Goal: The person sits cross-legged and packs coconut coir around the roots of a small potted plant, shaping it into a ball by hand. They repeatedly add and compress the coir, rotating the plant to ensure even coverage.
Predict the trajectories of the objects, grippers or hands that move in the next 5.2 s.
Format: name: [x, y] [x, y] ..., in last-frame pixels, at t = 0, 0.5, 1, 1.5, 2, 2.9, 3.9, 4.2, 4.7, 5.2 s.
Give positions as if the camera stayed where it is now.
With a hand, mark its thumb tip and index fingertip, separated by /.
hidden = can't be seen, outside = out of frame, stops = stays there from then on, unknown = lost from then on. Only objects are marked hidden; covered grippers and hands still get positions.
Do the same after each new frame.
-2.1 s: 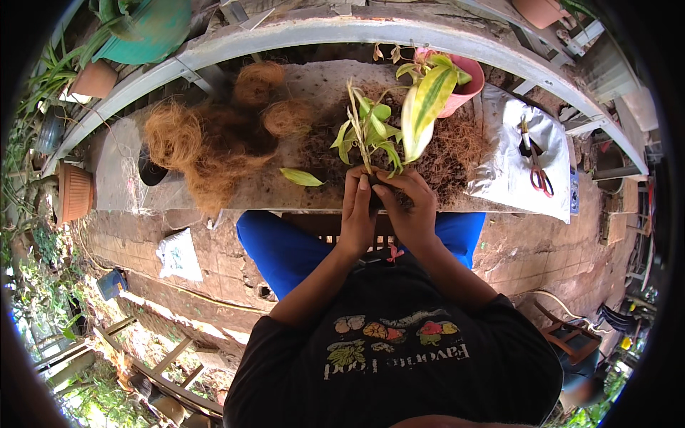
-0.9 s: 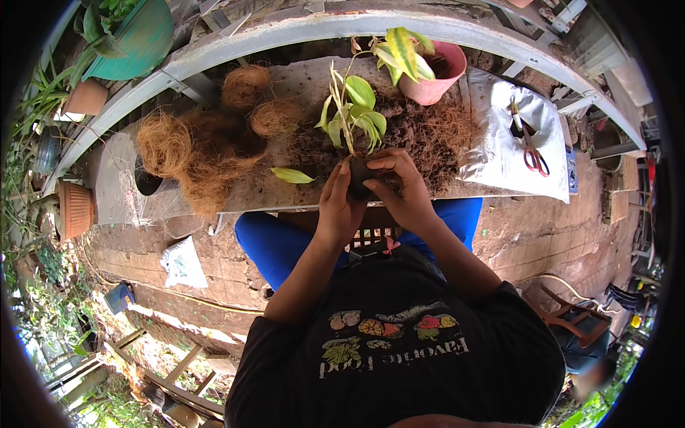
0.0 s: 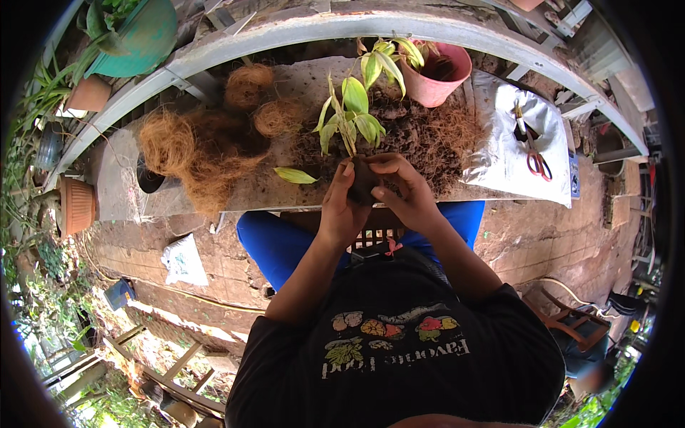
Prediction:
small leafy plant with soil root ball: [361, 174] [360, 167] [363, 168] [367, 164] [364, 166] [357, 175] [368, 166] [362, 149] [360, 149] [357, 156]
left hand: [346, 168]/[363, 158] [343, 164]/[362, 153] [344, 168]/[359, 153] [353, 169]/[364, 151] [351, 172]/[360, 157] [354, 182]/[351, 171] [353, 157]/[372, 147] [348, 143]/[365, 133] [345, 148]/[363, 140] [338, 148]/[363, 143]
right hand: [371, 193]/[374, 172] [368, 194]/[372, 164] [368, 195]/[371, 163] [371, 185]/[374, 158] [372, 189]/[371, 159] [368, 199]/[367, 168] [376, 193]/[380, 163] [367, 170]/[370, 142] [367, 158]/[373, 155] [426, 133]/[429, 130]

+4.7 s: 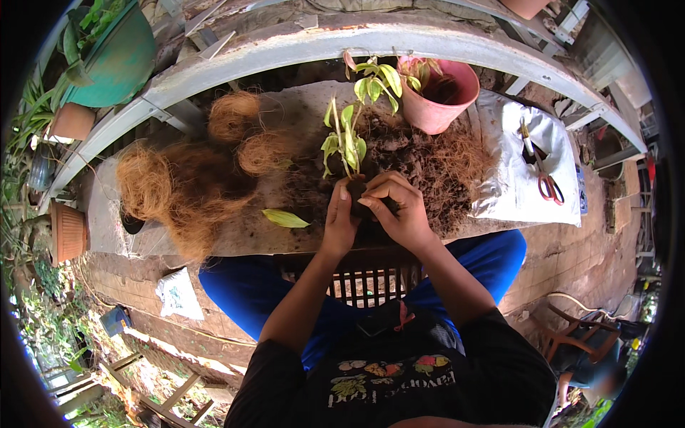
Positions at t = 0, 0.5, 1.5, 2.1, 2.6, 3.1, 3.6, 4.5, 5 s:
left hand: [340, 188]/[360, 177] [332, 188]/[359, 180] [329, 196]/[348, 179] [341, 193]/[351, 169] [343, 192]/[353, 171] [358, 195]/[354, 175] [358, 195]/[361, 178] [338, 193]/[352, 178] [345, 195]/[351, 179]
right hand: [365, 199]/[371, 196] [431, 166]/[434, 162] [421, 175]/[426, 166] [376, 198]/[375, 185] [371, 213]/[376, 203] [373, 213]/[373, 205] [374, 213]/[375, 206] [382, 200]/[382, 189] [366, 221]/[360, 206]

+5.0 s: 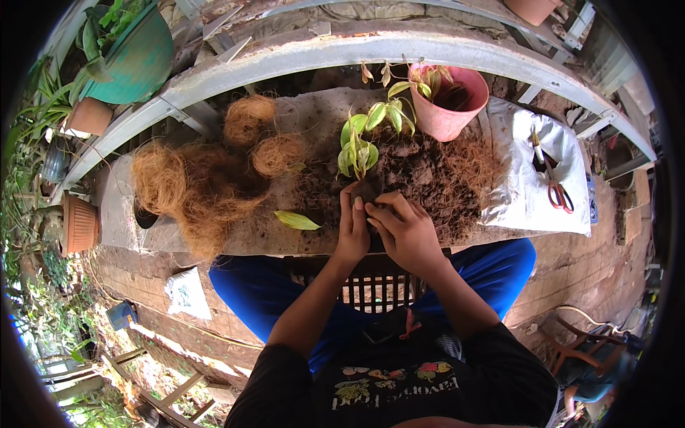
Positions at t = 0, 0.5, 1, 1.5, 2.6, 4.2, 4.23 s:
left hand: [356, 199]/[363, 184] [357, 201]/[372, 187] [368, 205]/[370, 185] [355, 205]/[369, 183] [364, 200]/[368, 185] [386, 214]/[365, 183] [387, 214]/[365, 183]
right hand: [375, 224]/[371, 210] [380, 210]/[374, 192] [378, 203]/[381, 200] [484, 150]/[489, 150] [472, 151]/[479, 151] [387, 208]/[394, 216] [387, 208]/[393, 215]

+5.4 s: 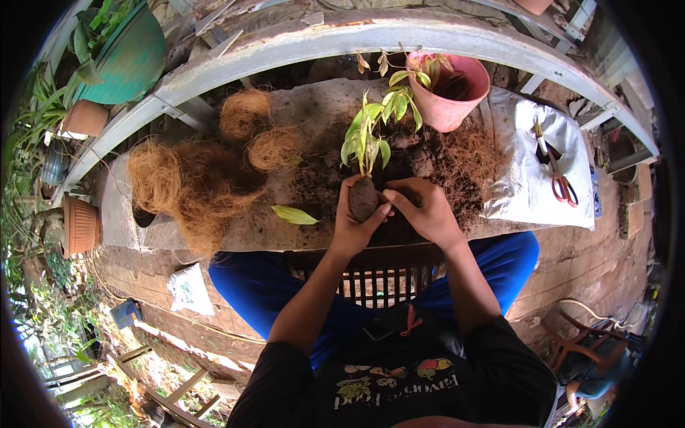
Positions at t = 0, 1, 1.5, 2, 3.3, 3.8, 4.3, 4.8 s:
left hand: [386, 205]/[369, 179] [385, 204]/[369, 179] [364, 196]/[370, 179] [367, 197]/[373, 182] [363, 194]/[369, 180] [370, 197]/[366, 178] [373, 200]/[367, 176] [355, 189]/[371, 167]
right hand: [392, 194]/[393, 188] [394, 214]/[389, 197] [389, 214]/[390, 208] [382, 216]/[393, 205] [375, 228]/[380, 206] [380, 232]/[380, 205] [423, 187]/[420, 170] [399, 179]/[396, 165]

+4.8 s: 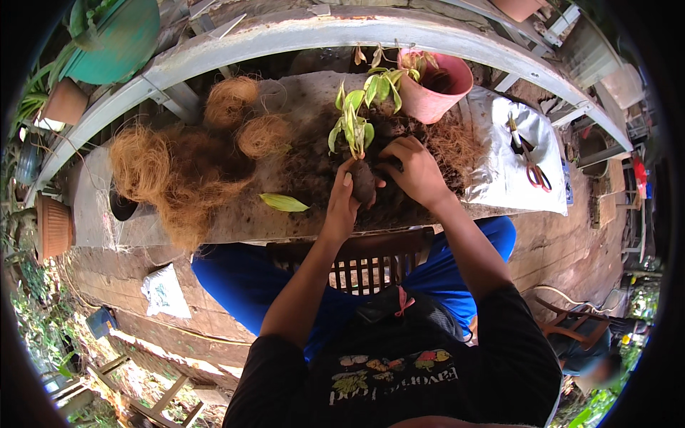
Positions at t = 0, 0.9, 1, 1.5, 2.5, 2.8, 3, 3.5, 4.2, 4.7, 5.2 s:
left hand: [348, 173]/[361, 154] [347, 173]/[366, 161] [346, 173]/[366, 159] [344, 176]/[359, 160] [347, 171]/[367, 159] [345, 169]/[365, 159] [344, 169]/[365, 159] [345, 170]/[363, 157] [333, 173]/[360, 170] [337, 170]/[357, 168] [340, 174]/[356, 170]
right hand: [387, 166]/[385, 152] [392, 166]/[400, 166] [392, 164]/[402, 168] [389, 149]/[414, 151] [384, 163]/[385, 148] [390, 165]/[394, 159] [391, 166]/[395, 161] [396, 161]/[390, 156] [363, 201]/[359, 178] [357, 197]/[355, 181] [356, 200]/[357, 176]

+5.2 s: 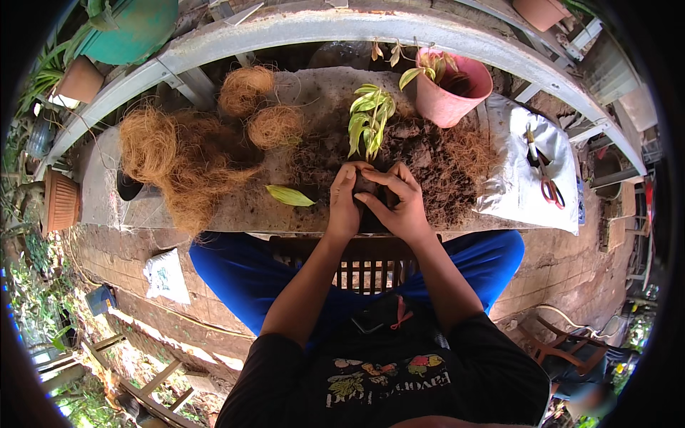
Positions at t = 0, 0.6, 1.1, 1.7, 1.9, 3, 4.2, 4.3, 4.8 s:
small leafy plant with soil root ball: [366, 180] [362, 178] [370, 180] [382, 176] [376, 176] [370, 174] stops
left hand: [349, 171]/[366, 168] [344, 167]/[367, 159] [352, 176]/[373, 160] [393, 193]/[374, 157] [389, 190]/[374, 160] [359, 172]/[362, 153] [363, 172]/[356, 150] [360, 171]/[348, 147] [366, 175]/[352, 148]
right hand: [364, 199]/[366, 175] [405, 169]/[398, 156] [411, 169]/[403, 155] [409, 175]/[406, 154] [406, 176]/[407, 165] [395, 187]/[396, 179] [377, 193]/[392, 189] [376, 194]/[389, 188] [377, 196]/[385, 189]

